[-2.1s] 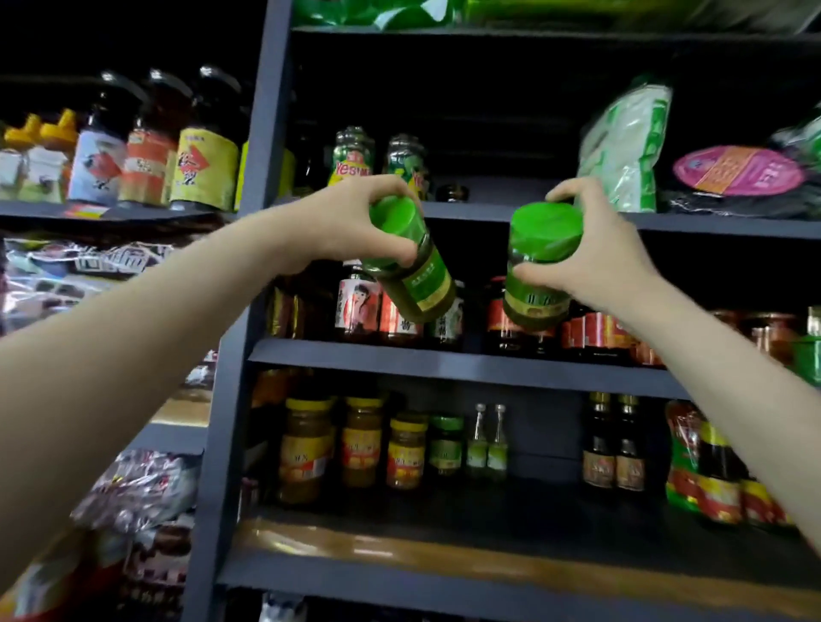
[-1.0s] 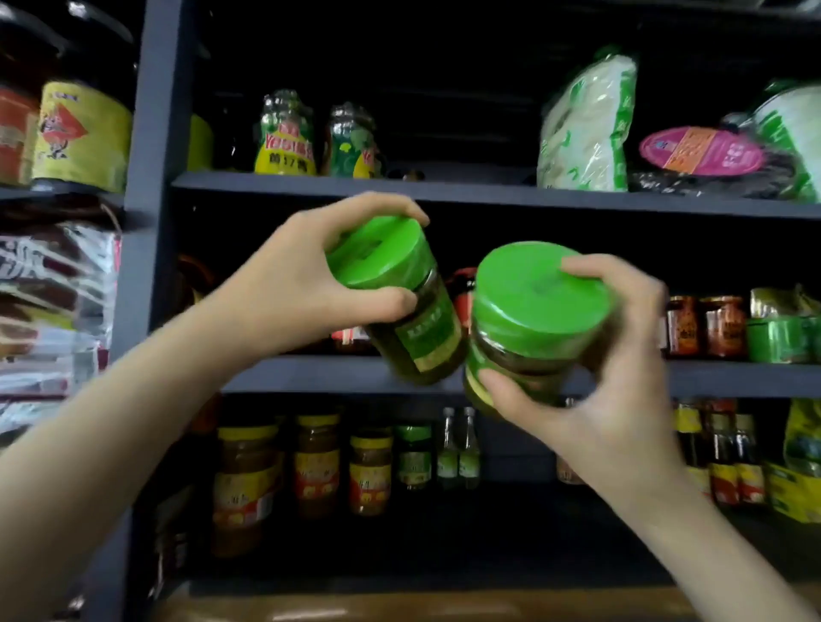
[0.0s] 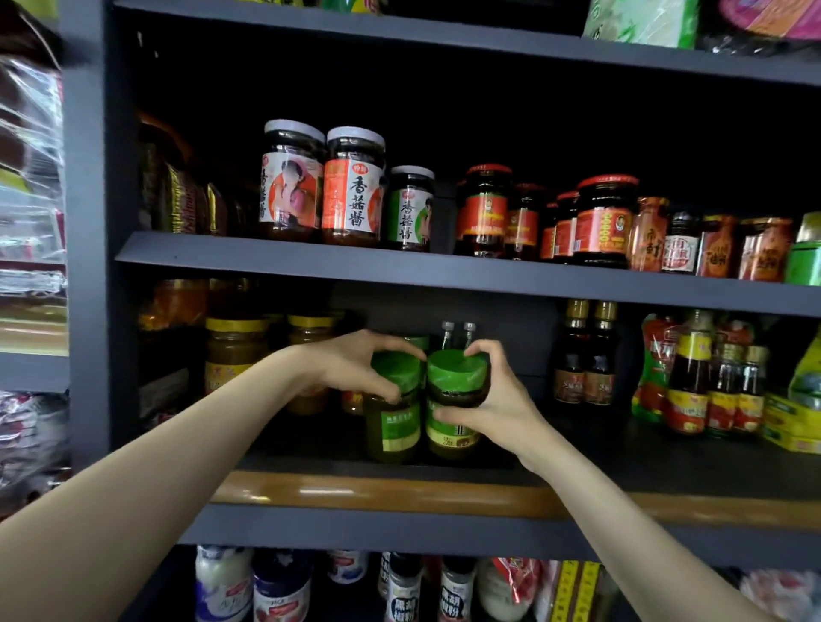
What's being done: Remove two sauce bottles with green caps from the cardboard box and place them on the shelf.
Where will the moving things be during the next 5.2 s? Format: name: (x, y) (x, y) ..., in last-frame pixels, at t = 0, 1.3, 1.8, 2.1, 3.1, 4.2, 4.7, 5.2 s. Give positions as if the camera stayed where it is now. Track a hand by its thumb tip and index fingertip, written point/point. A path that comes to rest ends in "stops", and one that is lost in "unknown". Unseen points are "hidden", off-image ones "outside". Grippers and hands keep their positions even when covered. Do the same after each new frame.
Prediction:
green-capped sauce jar: (394, 407) (353, 405) (354, 402) (352, 404) (394, 389) (406, 394) (401, 394) hidden
green-capped sauce jar: (455, 404) (426, 389) (407, 377) (402, 375) (400, 345) (400, 345) (400, 345) hidden
left hand: (403, 395)/(435, 355) (362, 403)/(355, 357) (364, 399)/(353, 353) (362, 400)/(353, 353) (344, 388)/(369, 343) (367, 429)/(384, 391) (353, 379)/(371, 354) outside
right hand: (431, 413)/(459, 355) (447, 363)/(432, 345) (422, 347)/(414, 343) (419, 352)/(407, 336) (394, 374)/(396, 344) (415, 379)/(409, 350) (418, 350)/(411, 336) outside

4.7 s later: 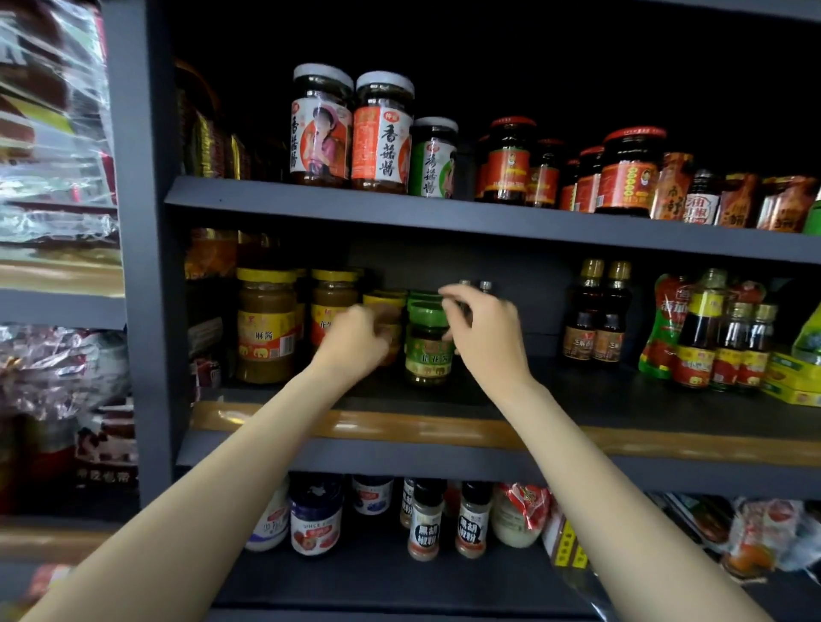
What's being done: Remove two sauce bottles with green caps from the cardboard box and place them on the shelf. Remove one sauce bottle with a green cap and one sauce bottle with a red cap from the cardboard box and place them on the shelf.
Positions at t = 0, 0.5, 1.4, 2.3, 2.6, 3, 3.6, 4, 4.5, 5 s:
green-capped sauce jar: hidden hidden hidden hidden hidden hidden hidden hidden outside (351, 357)
left hand: (381, 328)/(397, 306) outside unknown
right hand: (445, 300)/(437, 287) outside unknown

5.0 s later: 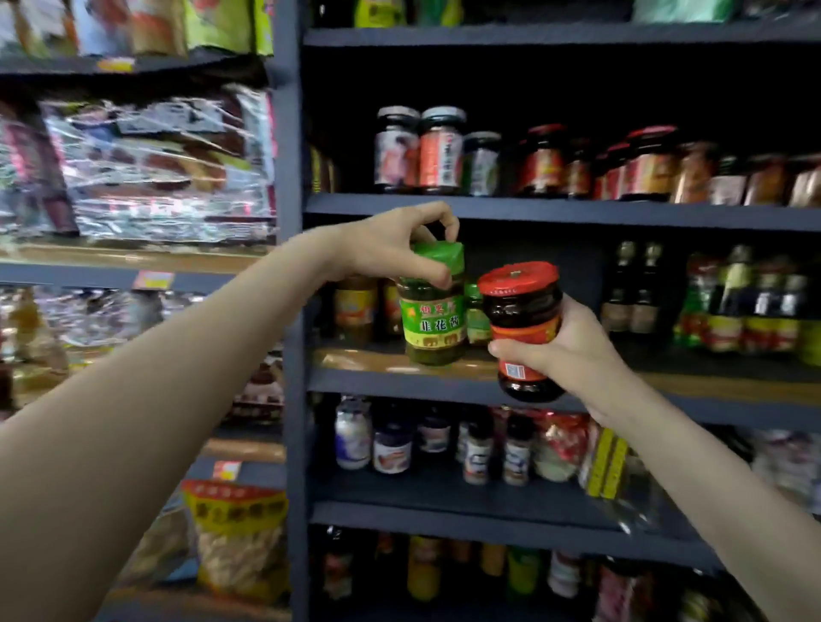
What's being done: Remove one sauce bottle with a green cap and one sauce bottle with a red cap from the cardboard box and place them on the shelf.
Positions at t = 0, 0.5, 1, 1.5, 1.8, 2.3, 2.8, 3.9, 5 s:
green-capped sauce jar: (432, 303) (478, 300) (486, 323) (492, 317) (496, 324) stops
wide red-capped sauce jar: (525, 331) (602, 306) (588, 303) (593, 305) (708, 217) (770, 124) (772, 154) (690, 155) (671, 160)
wide red-capped sauce jar: (650, 163) (650, 163) (650, 163) (650, 163) (650, 163) (667, 171) (666, 174) (660, 162) (660, 162)
left hand: (453, 289)/(455, 248) (495, 286)/(498, 257) (499, 311)/(515, 287) (534, 298)/(536, 262) (654, 229)/(669, 192) (779, 153)/(749, 135) (741, 145)/(730, 140) (613, 166)/(620, 148) (583, 186)/(602, 182)
right hand: (484, 348)/(507, 307) (575, 329)/(589, 287) (559, 320)/(571, 293) (563, 308)/(582, 270) (666, 211)/(726, 162) (762, 87)/(814, 54) (762, 141)/(791, 112) (686, 157)/(695, 109) (661, 174)/(694, 101)

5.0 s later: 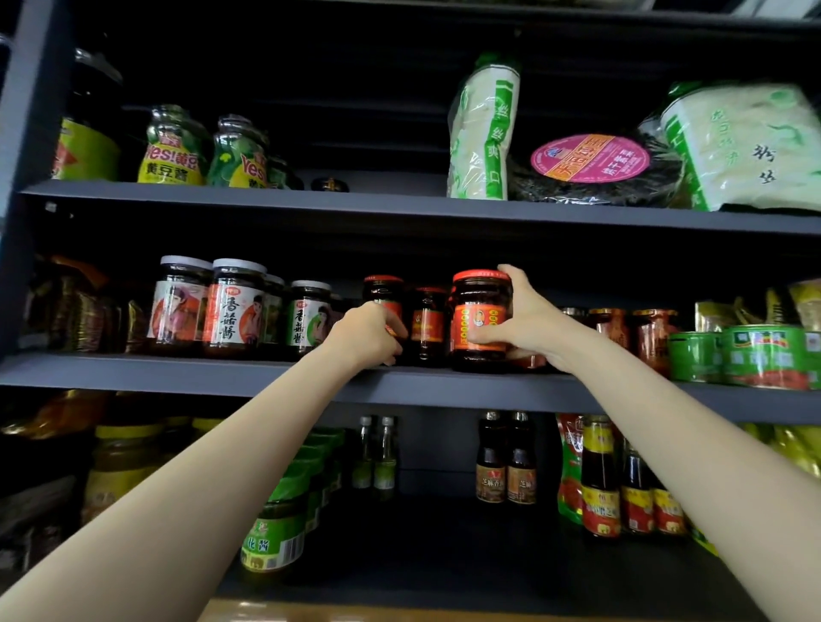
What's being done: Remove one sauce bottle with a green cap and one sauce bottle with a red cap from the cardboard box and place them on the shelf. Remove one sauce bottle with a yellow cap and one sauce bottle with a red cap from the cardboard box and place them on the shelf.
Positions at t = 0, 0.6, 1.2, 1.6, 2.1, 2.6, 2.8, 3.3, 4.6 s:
wide red-capped sauce jar: (478, 321) (481, 320) (509, 312) (489, 320) (482, 324) stops
left hand: (385, 346)/(408, 342) (387, 337)/(411, 330) (353, 324)/(382, 316) (410, 335)/(437, 324) (430, 331)/(448, 314) outside unknown
right hand: (464, 336)/(494, 263) (485, 331)/(513, 256) (482, 323)/(514, 255) (464, 335)/(495, 272) (467, 312)/(518, 252) outside unknown

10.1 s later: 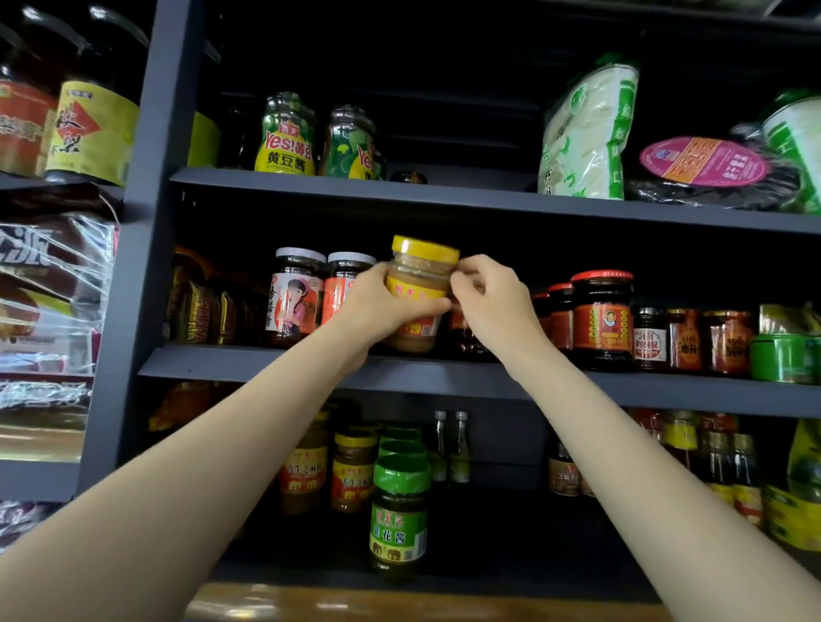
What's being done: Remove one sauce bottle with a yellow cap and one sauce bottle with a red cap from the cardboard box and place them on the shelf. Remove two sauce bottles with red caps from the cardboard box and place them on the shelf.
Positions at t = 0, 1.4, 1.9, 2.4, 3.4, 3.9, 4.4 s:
yellow-capped sauce jar: (418, 295) (312, 514) (331, 504) (339, 493) hidden hidden hidden
left hand: (449, 296)/(421, 272) (326, 523)/(331, 481) (299, 475)/(322, 433) (292, 487)/(319, 451) unknown
right hand: (452, 269)/(450, 263) (302, 487)/(306, 450) (335, 459)/(336, 452) (342, 448)/(338, 449) unknown

